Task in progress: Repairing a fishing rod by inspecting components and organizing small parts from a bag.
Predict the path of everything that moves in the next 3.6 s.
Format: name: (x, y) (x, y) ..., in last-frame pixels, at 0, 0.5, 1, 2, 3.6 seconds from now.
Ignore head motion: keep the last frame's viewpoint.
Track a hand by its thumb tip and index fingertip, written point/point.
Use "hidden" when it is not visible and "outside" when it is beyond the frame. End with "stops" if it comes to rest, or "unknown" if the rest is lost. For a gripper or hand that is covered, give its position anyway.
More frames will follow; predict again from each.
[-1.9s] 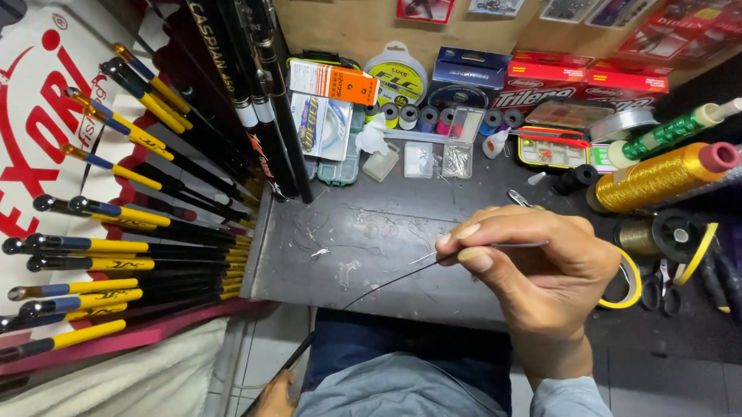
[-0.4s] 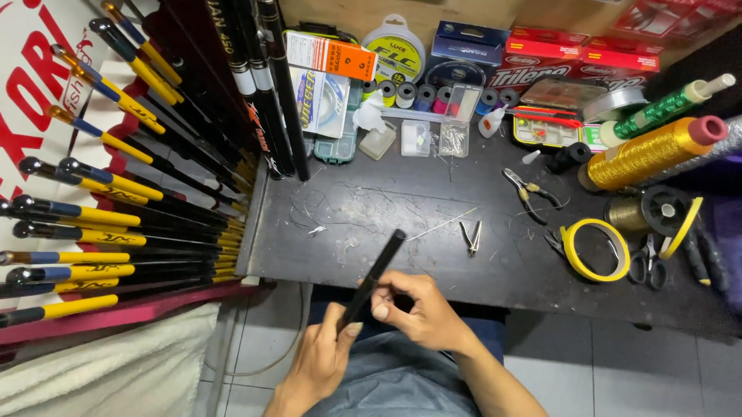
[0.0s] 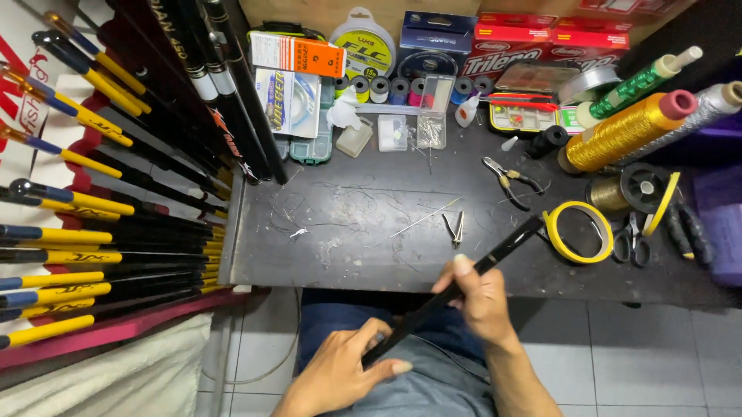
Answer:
black telescopic fishing rod: (412, 322) (487, 345) (482, 338) (466, 272) (465, 246)
left hand: (404, 364)/(388, 339) (345, 383)/(331, 374) (396, 346)/(396, 331) (394, 273)/(388, 264) (395, 249)/(376, 226)
right hand: (461, 260)/(437, 290) (674, 291)/(632, 305) (686, 317)/(661, 329) (615, 274)/(630, 276) (633, 240)/(636, 239)

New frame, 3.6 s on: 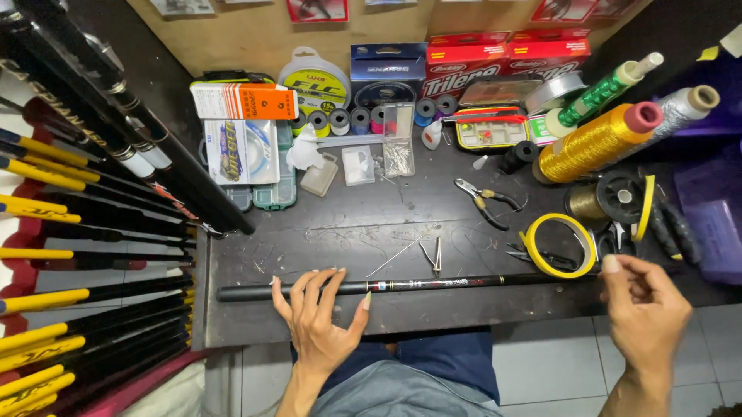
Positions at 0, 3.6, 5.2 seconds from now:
left hand: (368, 297)/(346, 275) (356, 287)/(339, 270) (356, 288)/(340, 272)

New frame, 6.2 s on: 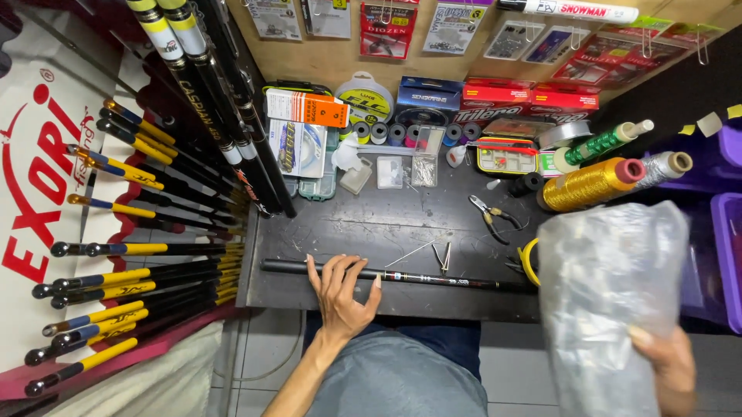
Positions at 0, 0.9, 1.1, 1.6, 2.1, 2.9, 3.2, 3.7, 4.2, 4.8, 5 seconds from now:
black telescopic fishing rod: (450, 281) (447, 284) (448, 283) (449, 270) stops
clear zip bag of metal parts: (609, 301) (467, 334) (467, 333) (453, 325) (437, 311) (449, 303) (442, 284) (441, 287) (448, 313) (467, 349) (466, 355)
left hand: (379, 280)/(367, 264) (392, 292)/(381, 265) (385, 282)/(380, 263) (385, 259)/(383, 250) (377, 268)/(374, 253) (414, 388)/(414, 287) (401, 262)/(410, 255) (408, 242)/(418, 247) (414, 276)/(423, 280) (413, 354)/(423, 350) (412, 349)/(422, 346)
right hand: (626, 409)/(618, 375) (473, 349)/(482, 329) (474, 347)/(484, 327) (454, 337)/(462, 320) (438, 317)/(431, 304) (471, 290)/(459, 308) (478, 237)/(461, 245) (480, 245)/(474, 242) (494, 304)/(493, 303) (528, 372)/(527, 361) (540, 376)/(538, 364)

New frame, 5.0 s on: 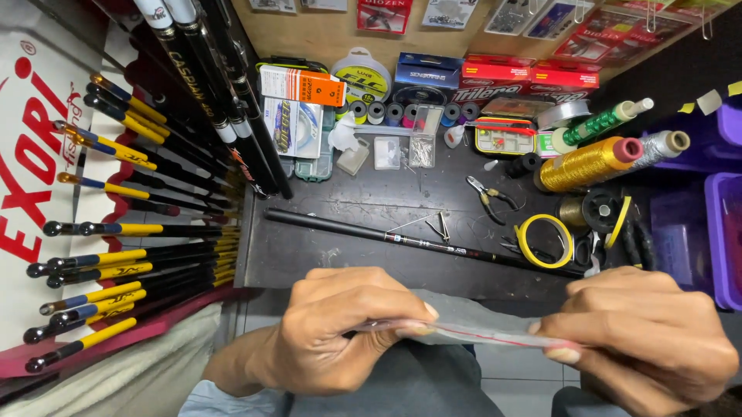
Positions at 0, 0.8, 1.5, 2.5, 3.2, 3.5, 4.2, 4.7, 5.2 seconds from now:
clear zip bag of metal parts: (470, 324) (454, 265) (446, 254) (462, 294) (450, 285) (450, 284) (445, 278) stops
left hand: (417, 318)/(426, 315) (392, 243)/(399, 244) (408, 223)/(405, 207) (502, 314)/(502, 311) (520, 335)/(523, 334) (520, 327)/(523, 329) (509, 314)/(510, 316) (508, 310)/(507, 314) (511, 307)/(507, 308)
right hand: (541, 344)/(539, 333) (526, 263)/(513, 242) (478, 234)/(478, 214) (450, 305)/(444, 304) (385, 274)/(382, 253) (392, 264)/(392, 261) (392, 267)/(390, 261) (395, 265)/(389, 267) (410, 267)/(398, 274)

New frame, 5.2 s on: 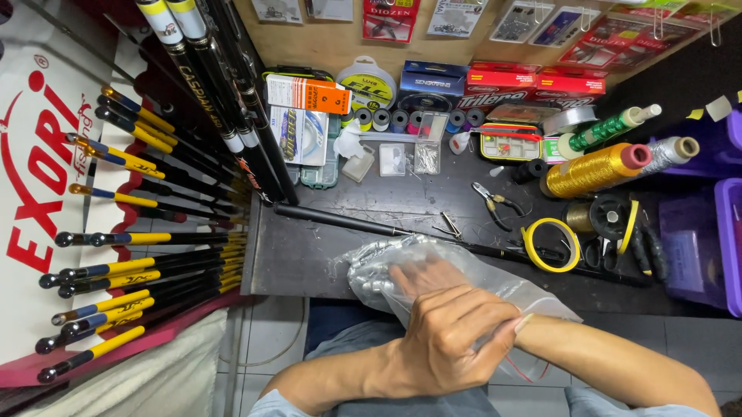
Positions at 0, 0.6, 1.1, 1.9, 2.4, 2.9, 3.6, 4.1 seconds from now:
clear zip bag of metal parts: (454, 287) (458, 298) (474, 309) (430, 313) (411, 302) (409, 304) (411, 309) (412, 310)
bunch of black and silver reel seat clips: hidden hidden (505, 288) (342, 167) (291, 146) (297, 161) (296, 174) (296, 178)
left hand: (520, 316)/(516, 317) (500, 300)/(497, 299) (431, 241)/(430, 244) (423, 321)/(422, 315) (415, 311)/(413, 305) (415, 308)/(415, 305) (419, 312)/(418, 309) (422, 315)/(420, 311)
right hand: (416, 273)/(404, 280) (465, 312)/(459, 307) (507, 312)/(506, 304) (357, 177)/(354, 156) (323, 141)/(294, 118) (314, 144)/(289, 126) (318, 170)/(293, 153) (313, 181)/(294, 162)

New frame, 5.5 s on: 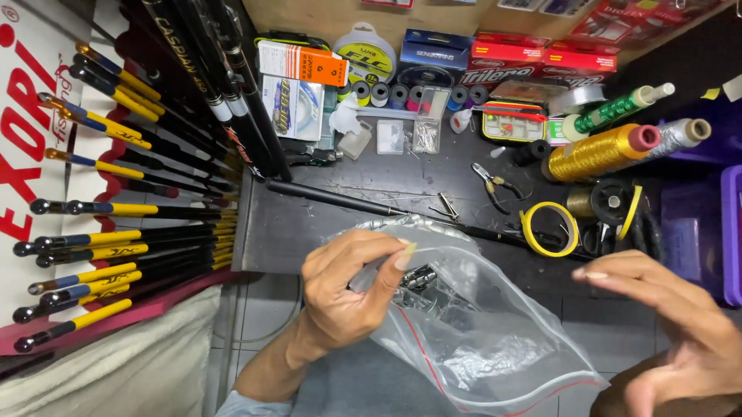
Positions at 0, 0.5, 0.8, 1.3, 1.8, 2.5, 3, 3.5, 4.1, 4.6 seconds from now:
clear zip bag of metal parts: (458, 313) (466, 296) (458, 304) (458, 289) (452, 269) (463, 276) (461, 224) (487, 223) (489, 223) (479, 154)
left hand: (407, 255)/(404, 249) (389, 249)/(384, 219) (363, 370)/(372, 222) (333, 299)/(363, 280) (379, 309)/(375, 226) (373, 285)/(383, 234) (374, 247)/(380, 251) (372, 246)/(372, 265) (378, 274)/(381, 288) (386, 209)/(400, 208)
right hand: outside/(594, 278) (569, 327)/(563, 293) (582, 347)/(566, 320) (635, 361)/(594, 329) (579, 292)/(559, 281) (486, 296)/(478, 249) (503, 258)/(481, 245) (528, 273)/(512, 253) (515, 276)/(502, 285) (516, 199)/(508, 187)

